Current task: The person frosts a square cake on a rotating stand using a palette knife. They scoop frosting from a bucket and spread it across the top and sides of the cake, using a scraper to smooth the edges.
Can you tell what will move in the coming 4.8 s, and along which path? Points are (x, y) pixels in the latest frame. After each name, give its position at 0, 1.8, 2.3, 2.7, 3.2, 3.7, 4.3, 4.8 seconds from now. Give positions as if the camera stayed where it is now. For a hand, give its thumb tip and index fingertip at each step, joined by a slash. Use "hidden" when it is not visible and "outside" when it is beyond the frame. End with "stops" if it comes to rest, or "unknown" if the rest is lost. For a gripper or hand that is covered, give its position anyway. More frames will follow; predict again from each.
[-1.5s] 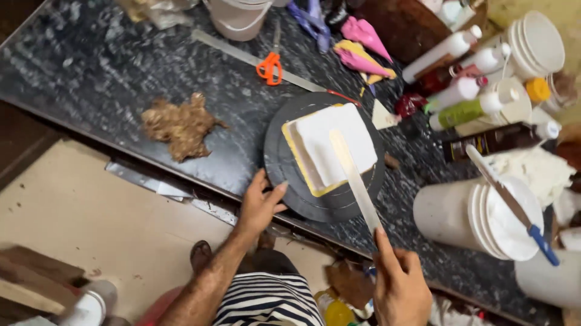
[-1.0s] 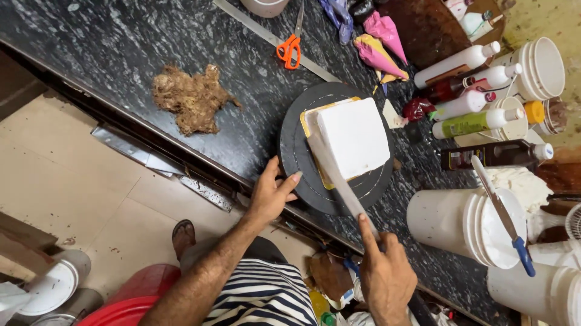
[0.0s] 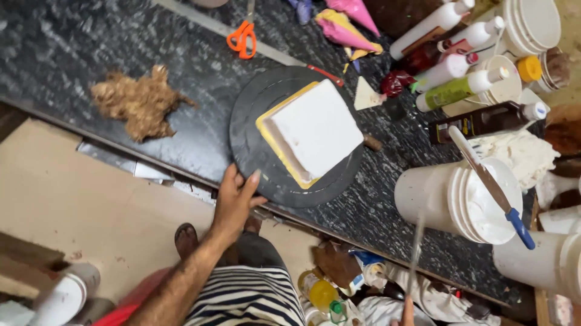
black-handled palette knife: (415, 264) (406, 233) (302, 180) (334, 201) (491, 280) (415, 241) (286, 185) (415, 197)
square white frosted cake on gold board: (312, 131) (314, 133) (313, 127) (315, 134) (306, 151) (309, 132) (302, 131) (296, 142)
left hand: (256, 176)/(251, 162) (251, 159)/(249, 144) (244, 145)/(242, 131) (244, 148)/(240, 137) (232, 132)/(230, 133) (255, 162)/(251, 148) (241, 144)/(238, 132) (233, 157)/(227, 147)
right hand: (397, 307)/(407, 289) (408, 294)/(414, 279) (361, 226)/(344, 198) (353, 253)/(352, 226) (430, 325)/(458, 308) (399, 299)/(399, 272) (350, 224)/(333, 196) (392, 255)/(401, 228)

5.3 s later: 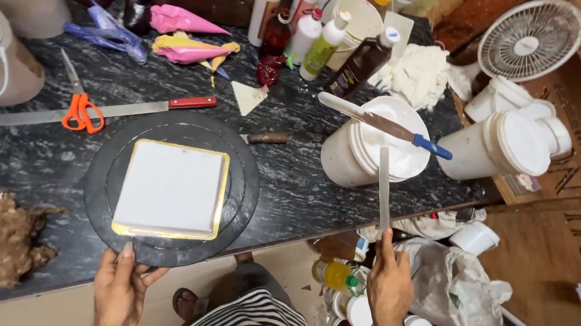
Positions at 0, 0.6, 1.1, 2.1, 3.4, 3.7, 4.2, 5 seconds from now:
black-handled palette knife: (385, 204) (255, 194) (240, 163) stops
round black cake turntable: (172, 188) (166, 201) (161, 216) (155, 211) (165, 206) (162, 204) (161, 201) (159, 197)
square white frosted cake on gold board: (172, 189) (159, 204) (155, 220) (149, 218) (156, 214) (157, 211) (156, 208) (151, 204)
white triangular serrated scraper: (247, 97) (247, 97) (247, 97) (245, 158) (259, 194) (248, 174) (212, 160) (215, 226)
left hand: (127, 248)/(136, 239) (116, 265)/(127, 254) (114, 283)/(117, 271) (113, 288)/(117, 273) (102, 261)/(114, 250) (105, 260)/(117, 250) (108, 258)/(120, 248) (111, 259)/(123, 247)
right hand: (377, 253)/(388, 230) (272, 218)/(265, 208) (249, 110)/(249, 102) (256, 158)/(257, 152) (277, 199)/(271, 191) (264, 184)/(262, 175) (234, 173)/(233, 166) (240, 240)/(235, 228)

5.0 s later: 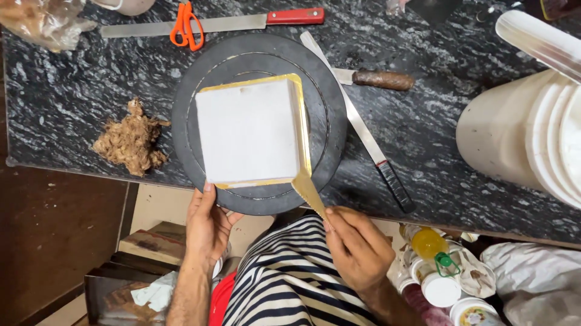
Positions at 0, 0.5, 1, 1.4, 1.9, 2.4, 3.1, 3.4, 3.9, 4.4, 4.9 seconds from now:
round black cake turntable: (260, 125) (267, 131) (264, 124) (256, 120) (267, 129) (263, 122) (272, 129) (268, 124) (263, 124) (264, 127) (265, 120)
square white frosted cake on gold board: (251, 132) (268, 135) (262, 127) (254, 120) (264, 125) (256, 119) (261, 129) (256, 126) (251, 128) (257, 134) (259, 120)
white triangular serrated scraper: (309, 191) (339, 140) (311, 158) (322, 175) (319, 125) (304, 187) (308, 130) (295, 176) (327, 158) (311, 141) outside
left hand: (208, 183)/(221, 172) (254, 227)/(254, 198) (231, 227)/(224, 185) (245, 237)/(236, 190) (224, 227)/(219, 189) (239, 231)/(233, 190) (228, 230)/(222, 189) (236, 231)/(229, 191) (255, 253)/(259, 206) (247, 206)/(234, 184) (247, 190)/(238, 168)
right hand: (333, 220)/(331, 207) (357, 163)/(360, 152) (330, 190)/(332, 177) (344, 206)/(345, 194) (339, 156)/(341, 144) (326, 215)/(326, 204) (334, 161)/(336, 149) (319, 205)/(322, 193) (349, 188)/(352, 176) (334, 167)/(337, 156) outside

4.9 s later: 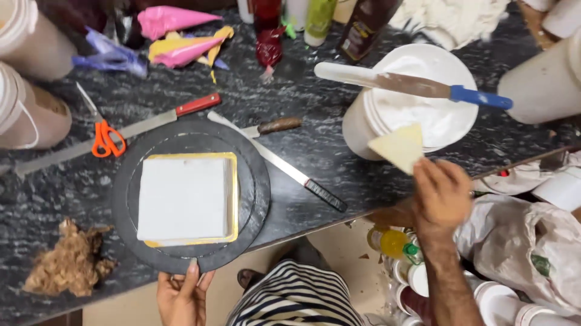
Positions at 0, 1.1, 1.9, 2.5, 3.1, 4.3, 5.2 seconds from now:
square white frosted cake on gold board: (186, 199) (188, 203) (193, 208) (199, 202) (199, 202) (204, 199) (202, 194)
white triangular serrated scraper: (400, 148) (354, 188) (343, 202) stops
black rectangular scraper: (295, 78) (295, 78) (291, 109) (281, 193) (250, 227) (263, 221) (421, 157)
left hand: (193, 265)/(179, 248) (184, 269)/(175, 259) (176, 276)/(165, 261) (167, 266)/(158, 250) (170, 269)/(160, 254) (190, 298)/(171, 262) (235, 291)/(237, 268)
right hand: (420, 183)/(417, 164) (344, 186)/(353, 172) (286, 123)/(317, 101) (291, 186)/(294, 169) (261, 221)/(265, 212) (274, 216)/(276, 206) (432, 177)/(429, 154)

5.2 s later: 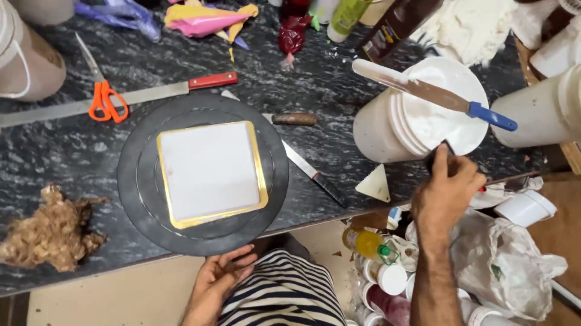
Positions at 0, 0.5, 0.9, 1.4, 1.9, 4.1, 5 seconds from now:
round black cake turntable: (203, 175) (203, 176) (191, 179) (192, 178) (198, 178) hidden (185, 177)
square white frosted cake on gold board: (211, 173) (204, 173) (189, 175) (187, 175) (191, 175) hidden (180, 170)
black rectangular scraper: (439, 158) (325, 184) (282, 180) (263, 213) (283, 199) (394, 169) (339, 204)
left hand: (238, 274)/(240, 252) (164, 268)/(154, 237) (172, 275)/(154, 242) (193, 276)/(176, 238) (229, 284)/(223, 250) unknown
right hand: (444, 177)/(447, 155) (325, 184)/(326, 178) (281, 178)/(283, 179) (264, 214)/(268, 211) (281, 200)/(284, 196) (390, 178)/(440, 138) (336, 195)/(339, 180)

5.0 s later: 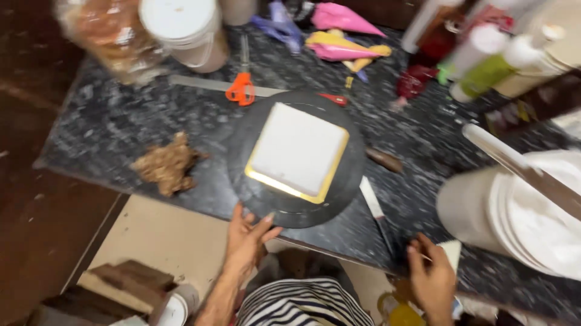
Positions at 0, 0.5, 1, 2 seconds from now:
black-handled palette knife: (373, 204) (390, 218) (363, 276) hidden
round black cake turntable: (295, 159) (305, 143) stops
square white frosted cake on gold board: (297, 151) (306, 134) stops
crumpled brown rag: (166, 164) (181, 142) (213, 189) (92, 117)
left hand: (268, 218)/(243, 198) (204, 161)/(172, 133) (204, 191)/(219, 183) (115, 124)/(106, 120)
right hand: (415, 247)/(425, 235) (388, 267)/(401, 250) (360, 286)/(349, 292) unknown

